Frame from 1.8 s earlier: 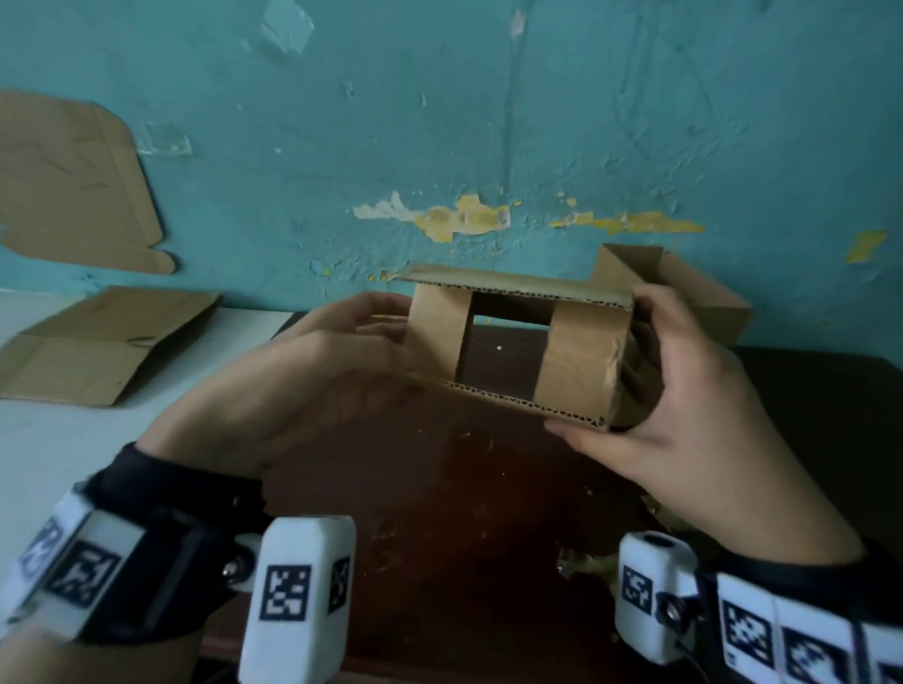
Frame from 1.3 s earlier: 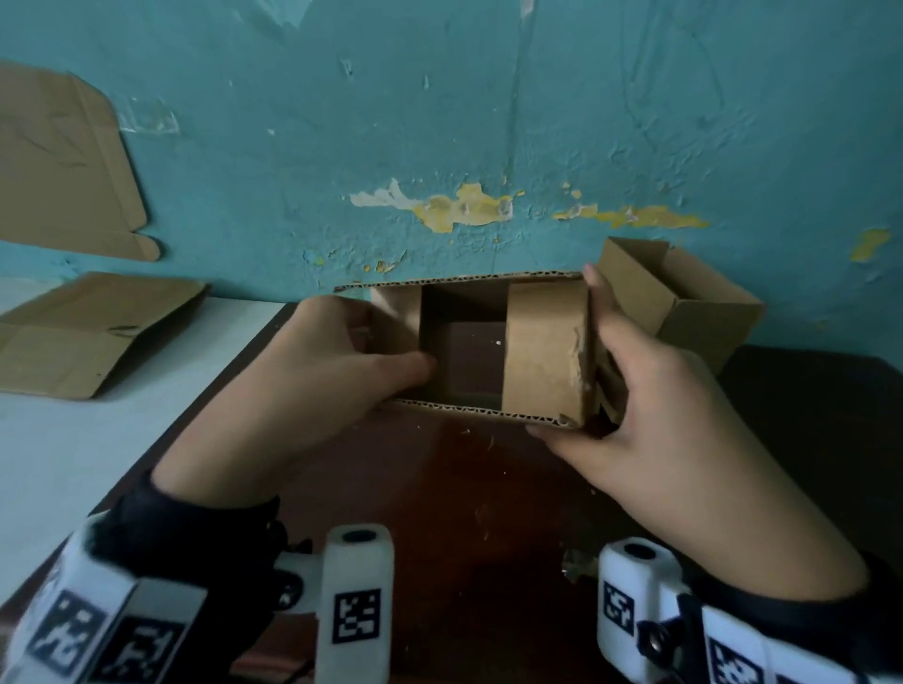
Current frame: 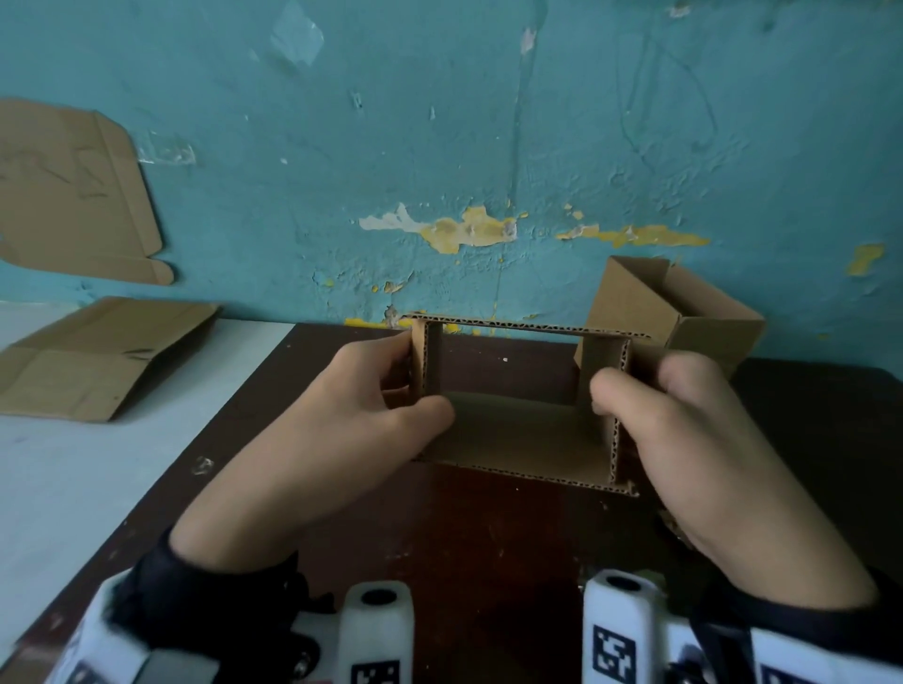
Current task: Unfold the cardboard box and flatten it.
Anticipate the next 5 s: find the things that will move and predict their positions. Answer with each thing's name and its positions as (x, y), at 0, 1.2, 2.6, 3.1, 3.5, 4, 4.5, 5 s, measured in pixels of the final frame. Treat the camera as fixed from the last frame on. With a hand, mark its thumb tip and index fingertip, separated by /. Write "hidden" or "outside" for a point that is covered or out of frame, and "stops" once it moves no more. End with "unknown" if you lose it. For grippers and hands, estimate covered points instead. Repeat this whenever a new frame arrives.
brown cardboard box: (519, 402) (516, 400) (504, 369) (507, 324) (472, 380) (456, 377) (458, 335) (469, 333)
left hand: (441, 400)/(476, 391) (455, 366)/(424, 397) (445, 377)/(458, 326) (396, 408)/(340, 252) (359, 345)/(327, 273) (345, 348)/(350, 285) (381, 350)/(392, 401) (380, 349)/(384, 398)
right hand: (580, 393)/(619, 423) (586, 358)/(580, 397) (580, 324)/(561, 384) (640, 337)/(585, 325) (655, 330)/(567, 344) (588, 363)/(548, 351) (555, 369)/(531, 341) (554, 362)/(532, 355)

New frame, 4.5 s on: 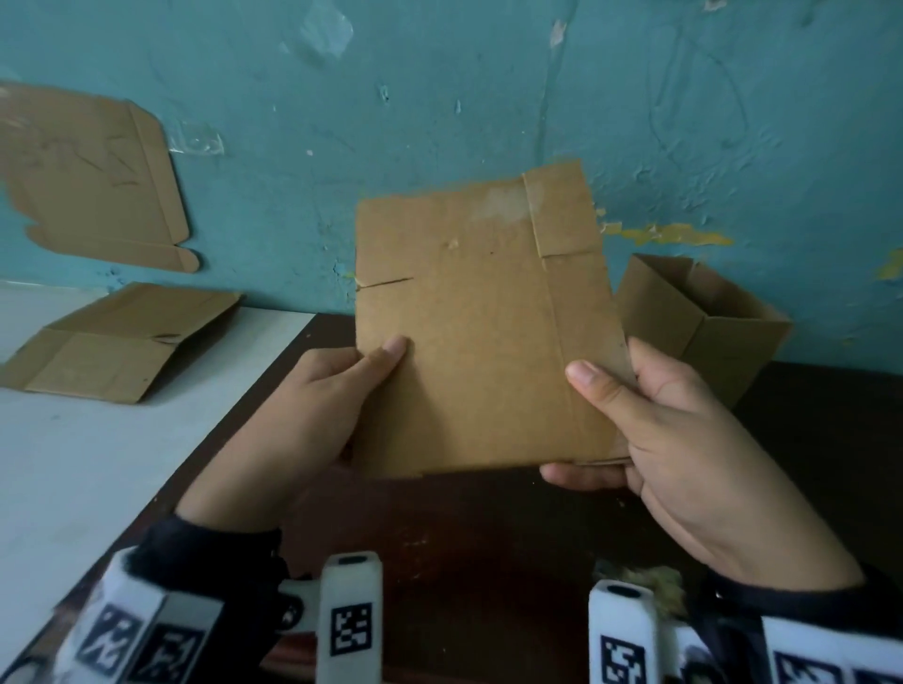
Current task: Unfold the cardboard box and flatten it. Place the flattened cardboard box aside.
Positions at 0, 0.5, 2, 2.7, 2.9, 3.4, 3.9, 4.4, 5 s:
brown cardboard box: (483, 327) (493, 326) (344, 293) (122, 323) (126, 334) (135, 345) (155, 339) (145, 335) (133, 331)
left hand: (406, 340)/(415, 391) (406, 339)/(407, 388) (276, 312)/(302, 313) (33, 353)/(62, 359) outside/(53, 373) (69, 396)/(106, 363) (58, 386)/(125, 358) (132, 393)/(123, 340) (161, 396)/(125, 346)
right hand: (580, 364)/(555, 335) (578, 357)/(556, 349) (534, 356)/(477, 388) (493, 419)/(464, 432) (489, 423)/(463, 437) (482, 429)/(459, 441) (451, 435)/(424, 459) (422, 461)/(392, 492) (336, 543)/(344, 519)

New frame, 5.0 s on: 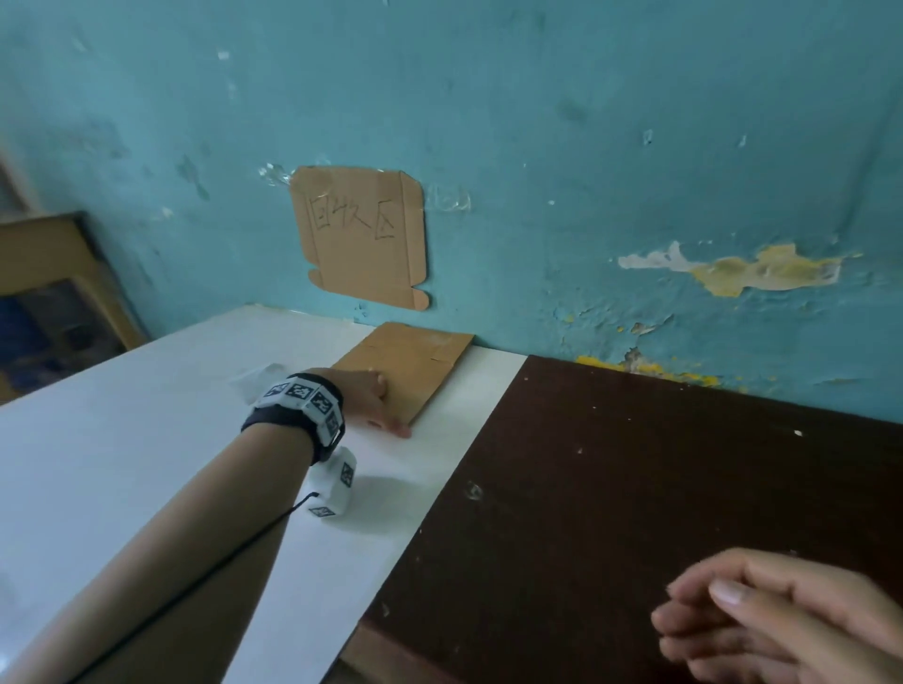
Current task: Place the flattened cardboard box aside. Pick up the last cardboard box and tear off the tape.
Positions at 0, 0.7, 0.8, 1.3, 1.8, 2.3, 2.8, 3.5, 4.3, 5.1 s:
brown cardboard box: (402, 369) (412, 373) (413, 373) (420, 375) (467, 398) stops
small open-topped cardboard box: outside outside outside outside outside outside outside outside (868, 420) (820, 409)
left hand: (413, 428)/(381, 376) (411, 427)/(381, 380) (412, 426)/(382, 378) (414, 429)/(380, 386) (489, 369)/(441, 391) (868, 489)/(846, 471) outside outside outside/(864, 444) outside/(902, 494)
right hand: outside/(657, 633) (731, 557)/(703, 581) (747, 559)/(711, 582) (777, 537)/(732, 553) (902, 513)/(844, 513) outside outside outside outside outside

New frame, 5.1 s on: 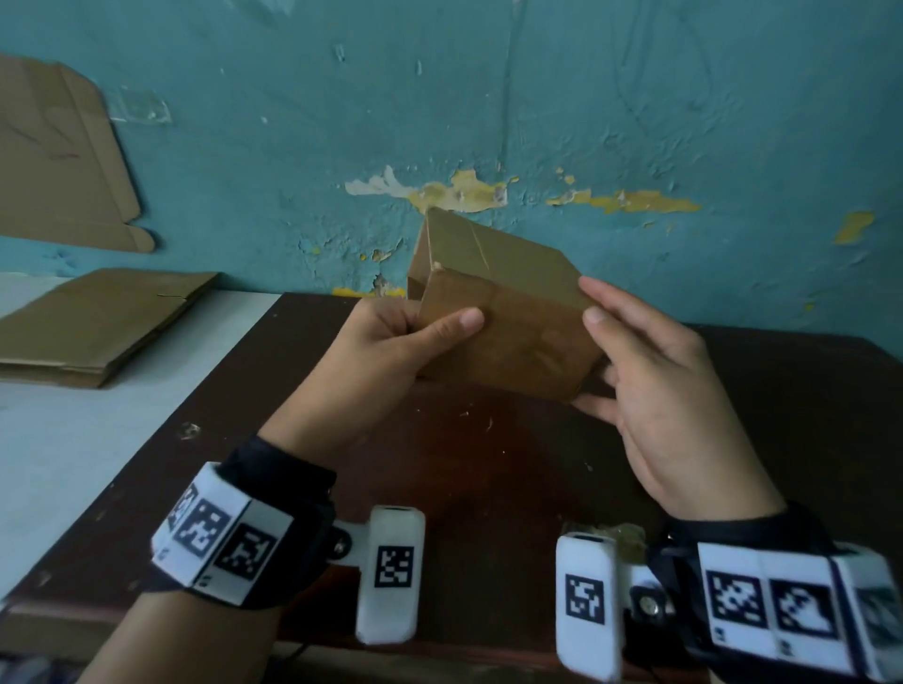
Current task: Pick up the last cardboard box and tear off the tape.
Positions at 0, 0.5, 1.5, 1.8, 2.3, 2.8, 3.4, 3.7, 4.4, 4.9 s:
small open-topped cardboard box: (505, 307) (501, 319) (509, 341) (515, 338) (522, 339) (521, 340) (521, 334) (514, 332) (514, 335) (500, 327)
left hand: (471, 324)/(482, 342) (451, 306)/(470, 332) (464, 331)/(478, 347) (471, 331)/(484, 351) (475, 333)/(491, 356) (470, 333)/(489, 349) (465, 328)/(478, 350) (461, 325)/(473, 349) (465, 326)/(477, 349) (453, 315)/(464, 343)
right hand: (590, 303)/(582, 259) (522, 349)/(505, 293) (527, 344)/(510, 329) (535, 339)/(521, 315) (526, 333)/(531, 311) (525, 330)/(527, 308) (509, 363)/(524, 307) (519, 341)/(524, 304) (506, 367)/(520, 316) (510, 351)/(518, 350)

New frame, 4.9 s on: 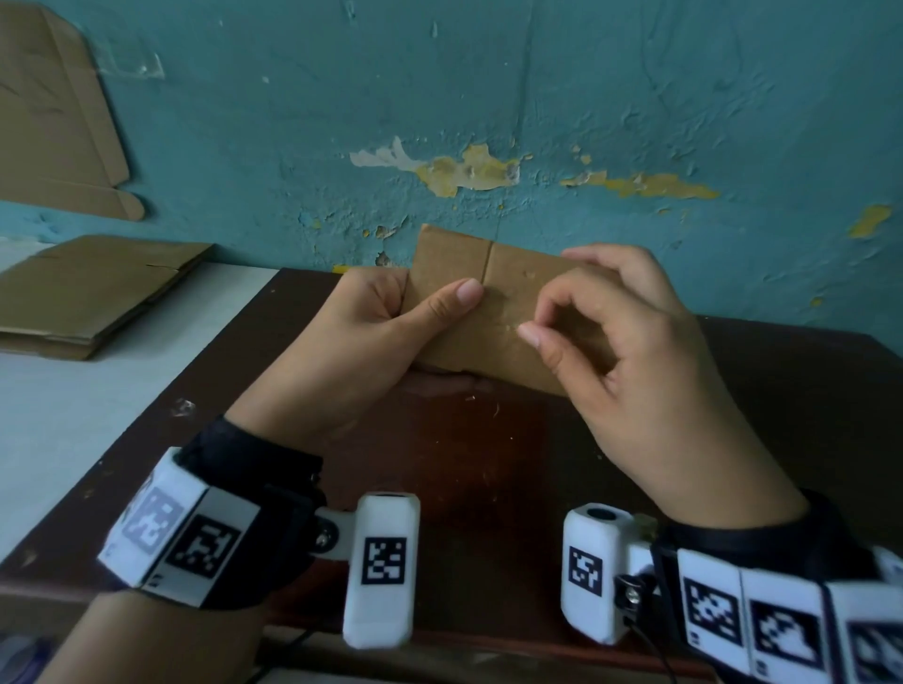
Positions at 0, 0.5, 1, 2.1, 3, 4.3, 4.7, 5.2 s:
small open-topped cardboard box: (511, 310) (518, 312) (516, 297) (524, 288) (518, 294) (457, 290) (476, 282) (506, 298)
strip of clear tape: hidden (531, 320) (533, 311) (538, 296) (589, 283) (564, 268) (550, 271) (598, 296)
left hand: (474, 292)/(480, 322) (482, 296)/(491, 331) (486, 284)/(498, 324) (477, 281)/(478, 328) (467, 281)/(471, 317) (478, 376)/(452, 203) (450, 344)/(462, 232) (459, 369)/(452, 239)
right hand: (534, 332)/(541, 331) (530, 346)/(550, 329) (539, 320)/(541, 314) (559, 313)/(565, 285) (637, 273)/(639, 273) (636, 275)/(621, 283) (618, 282)/(604, 287) (633, 296)/(662, 274)

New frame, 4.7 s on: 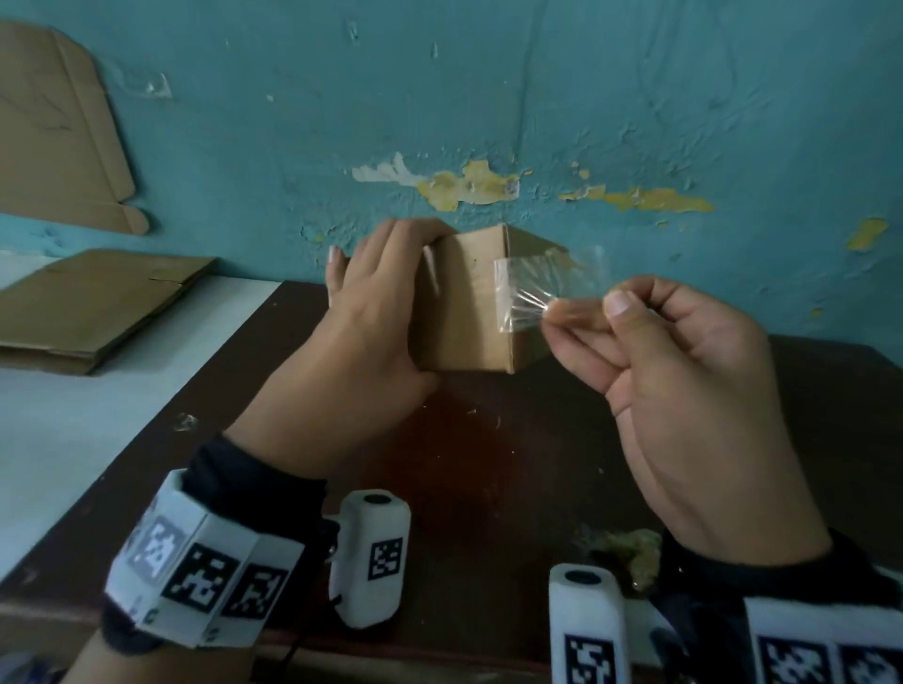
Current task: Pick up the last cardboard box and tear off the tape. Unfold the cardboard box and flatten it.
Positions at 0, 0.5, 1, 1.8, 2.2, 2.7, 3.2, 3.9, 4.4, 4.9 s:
small open-topped cardboard box: (477, 299) (507, 314) (505, 330) (477, 295) (493, 298) (498, 308) (503, 299) (501, 291) (493, 297) (468, 271)
strip of clear tape: (550, 289) (598, 314) (625, 351) (578, 297) (598, 300) (620, 329) (662, 373) (694, 341) (673, 377) (652, 416)
left hand: (452, 360)/(463, 250) (461, 385)/(453, 257) (463, 398)/(458, 271) (430, 374)/(407, 249) (444, 373)/(422, 248) (449, 392)/(426, 261) (438, 389)/(412, 256) (416, 386)/(400, 258) (424, 394)/(401, 259) (417, 362)/(368, 228)
right hand: (618, 300)/(605, 305) (633, 313)/(661, 293) (738, 327)/(673, 316) (587, 324)/(568, 304) (633, 309)/(619, 294) (670, 332)/(654, 351) (634, 290)/(663, 342) (631, 336)/(695, 346) (645, 349)/(672, 360) (620, 344)/(663, 371)

